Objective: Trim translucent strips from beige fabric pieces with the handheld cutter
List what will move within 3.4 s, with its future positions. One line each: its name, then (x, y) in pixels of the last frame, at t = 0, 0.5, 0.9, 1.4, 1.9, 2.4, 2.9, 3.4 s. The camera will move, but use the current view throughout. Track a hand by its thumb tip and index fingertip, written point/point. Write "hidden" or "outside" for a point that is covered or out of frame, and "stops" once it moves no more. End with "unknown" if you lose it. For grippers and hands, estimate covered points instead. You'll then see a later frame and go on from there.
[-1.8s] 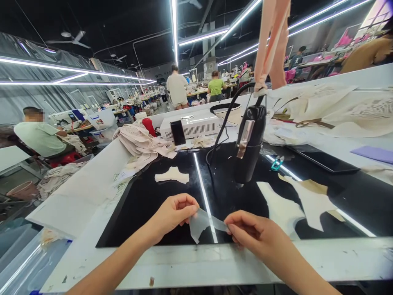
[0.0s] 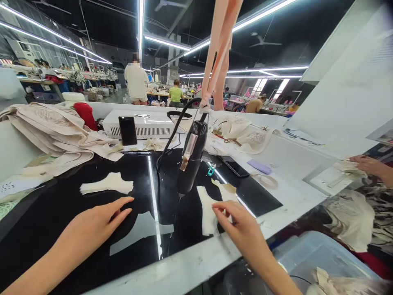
translucent Y-shaped fabric piece: (228, 194) (228, 194) (228, 199) (236, 193) (242, 195) (247, 194) (282, 185) (347, 170)
left hand: (128, 210)/(131, 198) (127, 212)/(130, 204) (126, 212)/(130, 204) (126, 212)/(130, 204) (148, 224)/(153, 217) (242, 239)/(238, 219) (240, 234)/(234, 221) (238, 225)/(235, 221)
right hand: (215, 210)/(212, 212) (231, 210)/(231, 217) (235, 209)/(233, 218) (254, 191)/(248, 196) (257, 187)/(250, 191) (260, 190)/(255, 192) (300, 185)/(293, 186) (323, 170)/(310, 170)

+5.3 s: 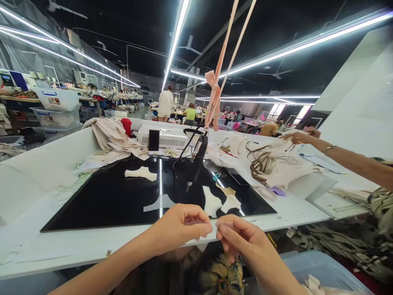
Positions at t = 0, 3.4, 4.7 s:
translucent Y-shaped fabric piece: (212, 230) (167, 204) (167, 207)
left hand: (214, 230)/(209, 232) (166, 204)/(160, 208) (166, 202)/(167, 202)
right hand: (218, 224)/(215, 235) (168, 190)/(164, 199) (175, 204)/(173, 208)

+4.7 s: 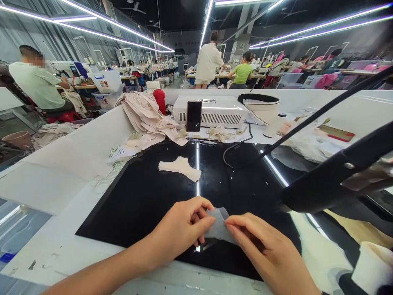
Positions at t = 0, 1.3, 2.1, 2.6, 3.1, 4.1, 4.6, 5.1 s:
translucent Y-shaped fabric piece: (218, 225) (213, 225) (217, 216) (221, 224) (226, 235) stops
translucent Y-shaped fabric piece: (216, 225) (213, 225) (217, 216) (221, 224) (226, 235) (226, 235) stops
black handheld cutter: (350, 174) (350, 174) (350, 174) (350, 174) (349, 167) (308, 163) (304, 159) (300, 157)
left hand: (215, 219)/(215, 216) (203, 217)/(198, 224) (223, 237)/(220, 228) (223, 237)/(221, 228) (227, 248)/(222, 236) (227, 251)/(221, 238) (230, 251)/(222, 240) (233, 252)/(223, 240)
right hand: (231, 227)/(225, 229) (229, 227)/(219, 225) (228, 227)/(220, 228) (245, 241)/(231, 229) (326, 168)/(320, 138) (257, 177)/(271, 157) (252, 177)/(264, 161) (247, 175)/(258, 156)

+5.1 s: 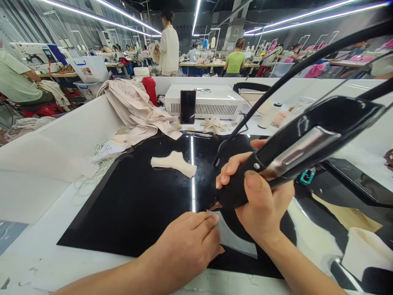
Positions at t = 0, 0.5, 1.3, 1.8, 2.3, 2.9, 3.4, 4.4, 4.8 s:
translucent Y-shaped fabric piece: (222, 230) (219, 228) (217, 226) (216, 224) (218, 223) (208, 213) (207, 213) (208, 214) (210, 222)
translucent Y-shaped fabric piece: (222, 230) (219, 228) (217, 226) (216, 224) (218, 223) (208, 213) (207, 213) (208, 214) (210, 222)
black handheld cutter: (298, 149) (286, 154) (358, 153) outside outside outside outside (365, 204) (343, 189)
left hand: (227, 246)/(217, 233) (225, 245)/(214, 231) (227, 257)/(220, 230) (221, 251)/(220, 227) (229, 259)/(229, 234) (243, 268)/(242, 241) (243, 268)/(242, 240) (246, 269)/(245, 242) (190, 242)/(196, 219)
right hand: (243, 171)/(254, 150) (241, 171)/(252, 153) (296, 180)/(300, 153) (363, 225)/(352, 179) (353, 233)/(351, 187) (349, 228)/(346, 183) (351, 230)/(349, 183) (334, 219)/(337, 188) (283, 230)/(299, 184)

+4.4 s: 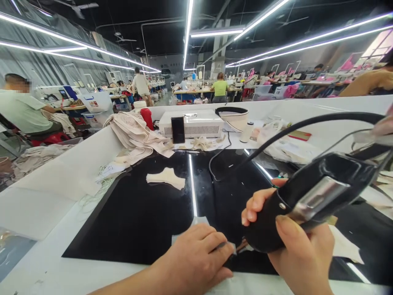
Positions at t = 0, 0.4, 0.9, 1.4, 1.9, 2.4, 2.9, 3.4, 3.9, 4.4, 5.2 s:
translucent Y-shaped fabric piece: (201, 225) (201, 232) (198, 241) (194, 243) (193, 246) (196, 246) (203, 239) (206, 241) (206, 241) (205, 245) (201, 231)
translucent Y-shaped fabric piece: (201, 225) (201, 232) (198, 241) (194, 243) (193, 246) (196, 246) (203, 239) (206, 241) (206, 241) (205, 245) (201, 231)
black handheld cutter: (310, 198) (278, 191) (220, 183) (211, 182) (212, 185) (211, 183) (231, 179) (225, 185) (223, 189) (220, 197) (236, 193)
left hand: (237, 276)/(235, 250) (184, 253)/(189, 229) (181, 248)/(182, 240) (179, 244)/(181, 235) (172, 235)/(181, 231) (175, 243)/(184, 245) (193, 253)/(207, 227) (197, 269)/(208, 227) (199, 278)/(208, 227) (198, 277)/(209, 228) (191, 255)/(188, 245)
right hand: (273, 207)/(275, 185) (233, 215)/(246, 184) (189, 204)/(203, 178) (181, 204)/(196, 177) (183, 204)/(195, 180) (184, 208)/(197, 178) (207, 186)/(223, 159) (206, 190)/(222, 166) (204, 189)/(219, 169) (202, 200)/(218, 177) (220, 191)/(237, 170)

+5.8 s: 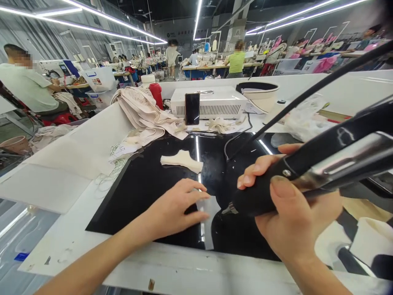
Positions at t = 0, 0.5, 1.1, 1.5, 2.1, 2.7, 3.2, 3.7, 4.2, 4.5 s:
translucent Y-shaped fabric piece: (209, 208) (208, 211) (210, 214) (210, 215) (211, 215) (216, 204) (218, 213) (219, 213) (225, 214) (225, 214)
translucent Y-shaped fabric piece: (209, 208) (208, 211) (210, 214) (210, 215) (211, 215) (216, 204) (218, 213) (219, 213) (225, 214) (225, 214)
black handheld cutter: (322, 160) (300, 162) (295, 172) (294, 196) (289, 206) (323, 187) (324, 171) (316, 169) (325, 179) (323, 185)
left hand: (207, 216)/(211, 199) (214, 253)/(221, 208) (216, 251)/(222, 210) (216, 249)/(223, 211) (217, 253)/(224, 210) (205, 212)/(210, 212) (213, 225)/(219, 221) (213, 227)/(222, 223) (214, 249)/(226, 226) (215, 249)/(226, 227)
right hand: (266, 173)/(283, 151) (250, 175)/(266, 155) (252, 185)/(264, 162) (266, 207)/(273, 174) (261, 209)/(272, 177) (284, 189)/(298, 164) (270, 180)/(288, 158) (263, 180)/(280, 159) (269, 191)/(283, 166) (274, 197)/(285, 171)

